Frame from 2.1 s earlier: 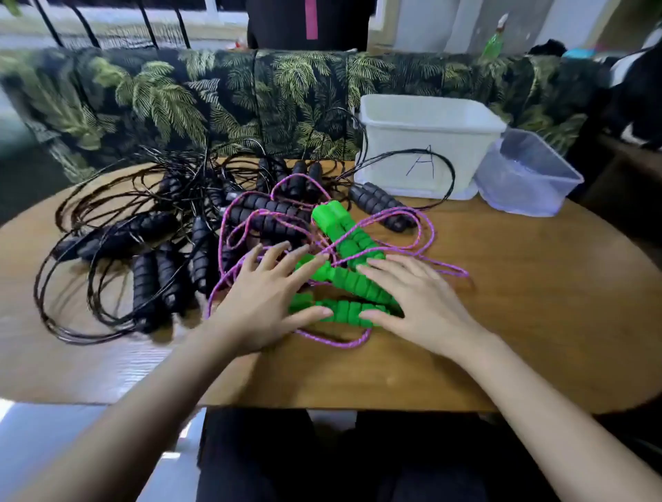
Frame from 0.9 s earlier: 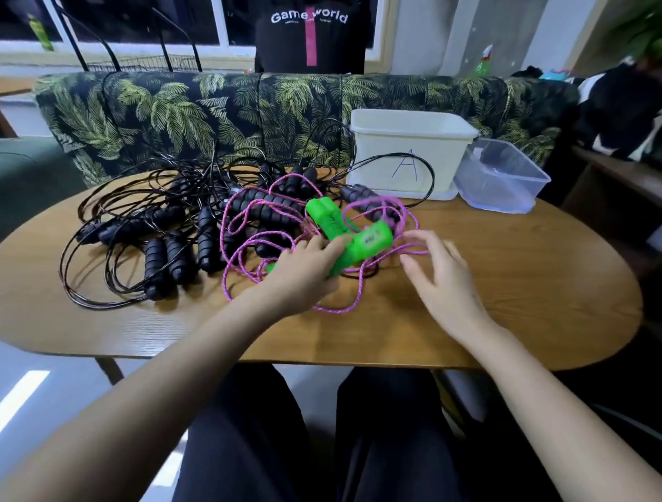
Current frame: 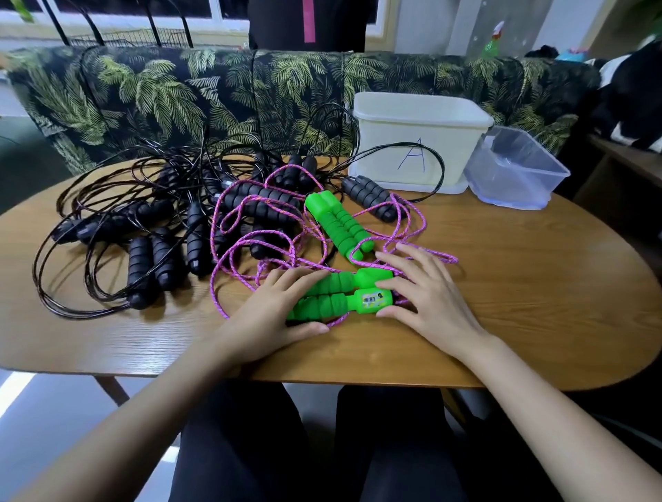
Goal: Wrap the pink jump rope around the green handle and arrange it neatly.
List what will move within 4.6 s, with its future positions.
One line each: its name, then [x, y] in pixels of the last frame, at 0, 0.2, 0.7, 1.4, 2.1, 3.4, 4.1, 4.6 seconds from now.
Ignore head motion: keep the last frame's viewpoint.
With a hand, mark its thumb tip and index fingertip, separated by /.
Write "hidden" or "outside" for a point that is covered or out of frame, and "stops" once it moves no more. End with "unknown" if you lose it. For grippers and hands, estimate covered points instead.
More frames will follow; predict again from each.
pink jump rope with green handles: [339, 294] [340, 293] [358, 303] [354, 283] [352, 283] [354, 270] [351, 272] [351, 275]
left hand: [329, 323]/[328, 267] [326, 315]/[327, 267] [343, 324]/[340, 280] [340, 301]/[335, 262] [338, 302]/[335, 264] [340, 292]/[335, 272] [351, 287]/[342, 271] [342, 308]/[335, 275]
right hand: [376, 309]/[377, 286] [380, 310]/[380, 286] [409, 312]/[402, 268] [438, 285]/[428, 254] [440, 267]/[447, 260] [430, 301]/[449, 279] [337, 318]/[344, 321] [335, 343]/[340, 333]

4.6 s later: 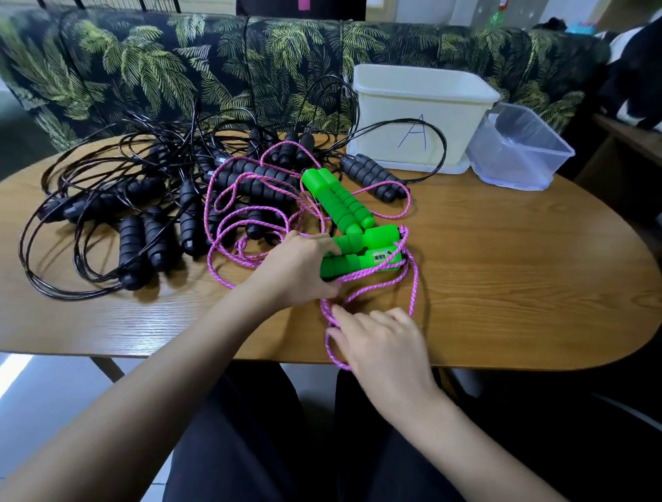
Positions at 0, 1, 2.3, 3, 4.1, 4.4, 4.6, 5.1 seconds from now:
pink jump rope with green handles: [350, 256] [342, 214] [322, 222] [321, 240] [357, 201] [358, 206] [354, 223] [330, 195]
left hand: [341, 289]/[334, 256] [326, 240]/[325, 189] [307, 244]/[295, 198] [312, 261]/[319, 220] [358, 230]/[341, 191] [365, 227]/[335, 198] [360, 245]/[341, 211] [331, 218]/[331, 169]
right hand: [334, 324]/[339, 314] [449, 225]/[446, 235] [389, 247]/[398, 266] [407, 236]/[405, 259] [361, 240]/[350, 259] [359, 248]/[346, 254] [353, 261]/[350, 256] [424, 245]/[430, 248]

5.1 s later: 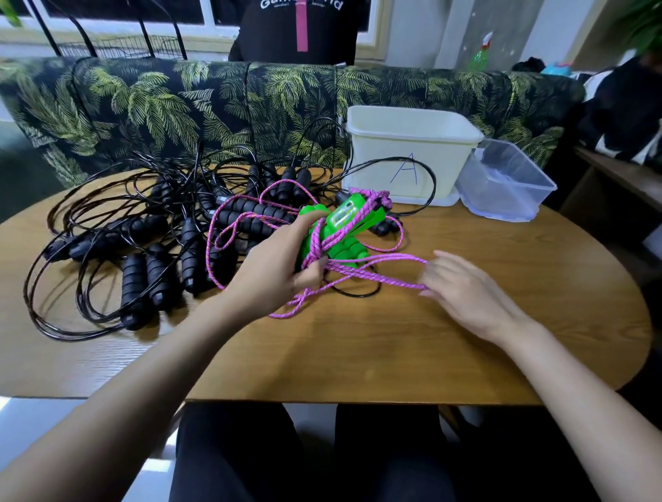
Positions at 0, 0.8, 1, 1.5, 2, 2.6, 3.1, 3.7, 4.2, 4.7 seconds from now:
pink jump rope with green handles: [326, 236] [336, 269] [331, 262] [318, 246] [320, 244] [306, 256] [340, 293] [326, 254] [336, 248] [349, 264]
left hand: [327, 260]/[326, 214] [336, 301]/[318, 255] [322, 305]/[303, 260] [334, 280]/[296, 231] [337, 271]/[307, 228] [316, 273]/[299, 229] [344, 309]/[327, 271] [333, 279]/[300, 254] [343, 267]/[320, 240] [334, 283]/[330, 253]
right hand: [416, 282]/[422, 284] [368, 232]/[372, 246] [355, 286]/[358, 299] [372, 297]/[392, 304] [363, 314]/[378, 314] [414, 271]/[426, 282] [372, 205]/[387, 218] [340, 285]/[343, 305] [344, 266]/[382, 246] [359, 282]/[342, 236]

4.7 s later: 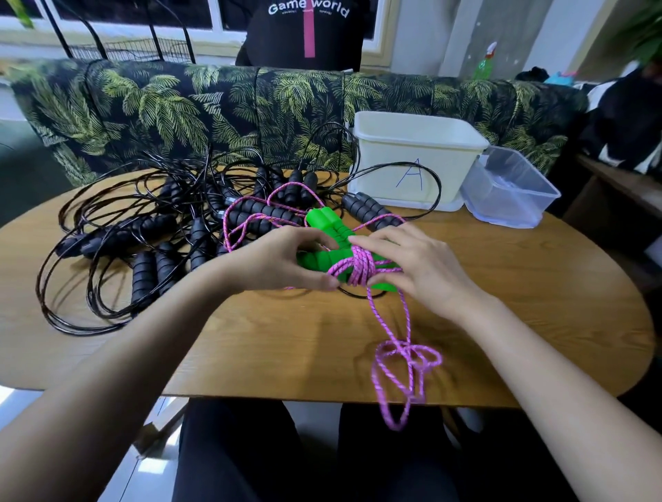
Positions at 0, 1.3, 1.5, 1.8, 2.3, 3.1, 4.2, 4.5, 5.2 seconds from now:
pink jump rope with green handles: [357, 265] [366, 215] [371, 222] [399, 210] [414, 290] [402, 296] [439, 270] [471, 260] [403, 265]
left hand: [344, 283]/[338, 254] [359, 233]/[362, 211] [360, 238]/[366, 216] [379, 284]/[374, 247] [339, 299]/[311, 303] [317, 324]/[319, 304] [383, 310]/[381, 294] [323, 261]/[315, 257] [390, 306]/[382, 282]
right hand: [366, 283]/[350, 237] [377, 219]/[384, 194] [373, 225]/[387, 190] [400, 217]/[417, 183] [420, 281]/[424, 248] [392, 328]/[389, 271] [427, 296]/[429, 242] [453, 283]/[464, 235] [388, 291]/[393, 234]

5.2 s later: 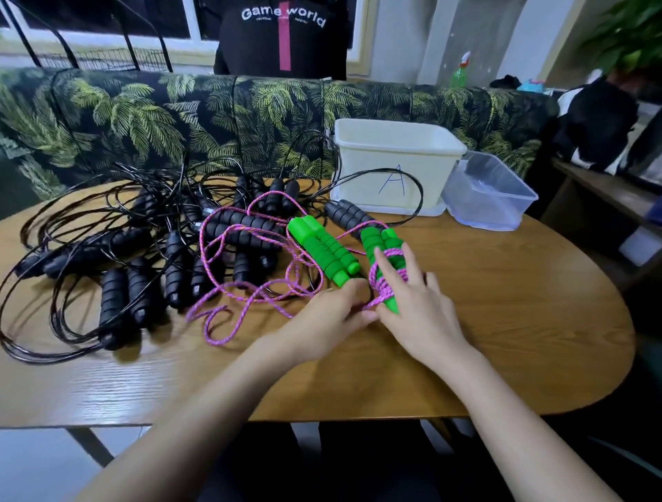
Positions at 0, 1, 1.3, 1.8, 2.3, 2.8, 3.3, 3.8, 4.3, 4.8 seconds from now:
pink jump rope with green handles: [387, 273] [344, 231] [344, 236] [349, 236] [355, 241] [353, 238] [344, 238] [342, 238] [346, 238] [350, 237]
left hand: [375, 315]/[366, 291] [340, 215]/[334, 220] [331, 234]/[330, 220] [335, 232]/[328, 216] [349, 244]/[338, 222] [338, 236]/[329, 210] [344, 232]/[329, 209] [342, 230]/[320, 210] [342, 236]/[323, 211] [348, 241]/[332, 205]
right hand: [373, 301]/[376, 242] [344, 238]/[355, 200] [352, 239]/[356, 214] [368, 240]/[370, 211] [337, 268]/[365, 216] [343, 251]/[358, 217] [341, 251]/[358, 213] [351, 247]/[358, 215] [357, 251]/[363, 211] [338, 265]/[363, 210]

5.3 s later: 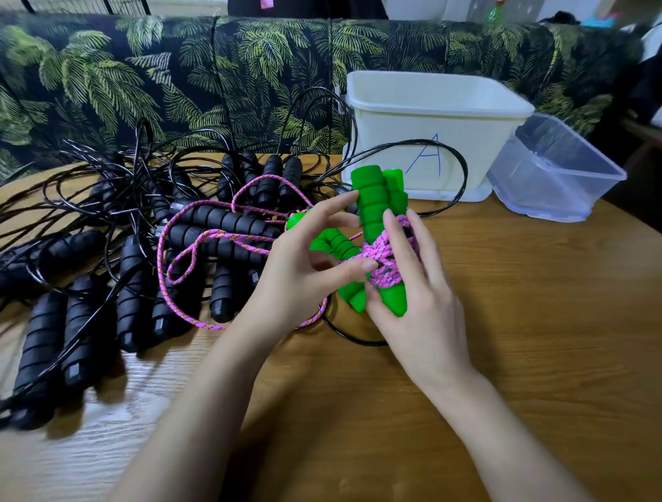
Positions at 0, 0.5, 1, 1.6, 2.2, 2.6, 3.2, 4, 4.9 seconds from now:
pink jump rope with green handles: [385, 254] [373, 255] [373, 257] [374, 252] [369, 249] [371, 256] [382, 257] [382, 253] [369, 251]
left hand: [374, 261]/[359, 193] [359, 249]/[337, 194] [362, 247]/[338, 189] [353, 247]/[343, 195] [348, 237]/[337, 195] [362, 245]/[340, 204] [372, 257]/[358, 203] [356, 241]/[342, 201] [363, 256]/[346, 210]
right hand: [366, 284]/[390, 212] [364, 283]/[386, 214] [356, 286]/[387, 221] [369, 270]/[404, 207] [382, 265]/[399, 208] [357, 279]/[391, 212] [358, 285]/[395, 214] [377, 268]/[386, 218] [385, 263]/[387, 213]

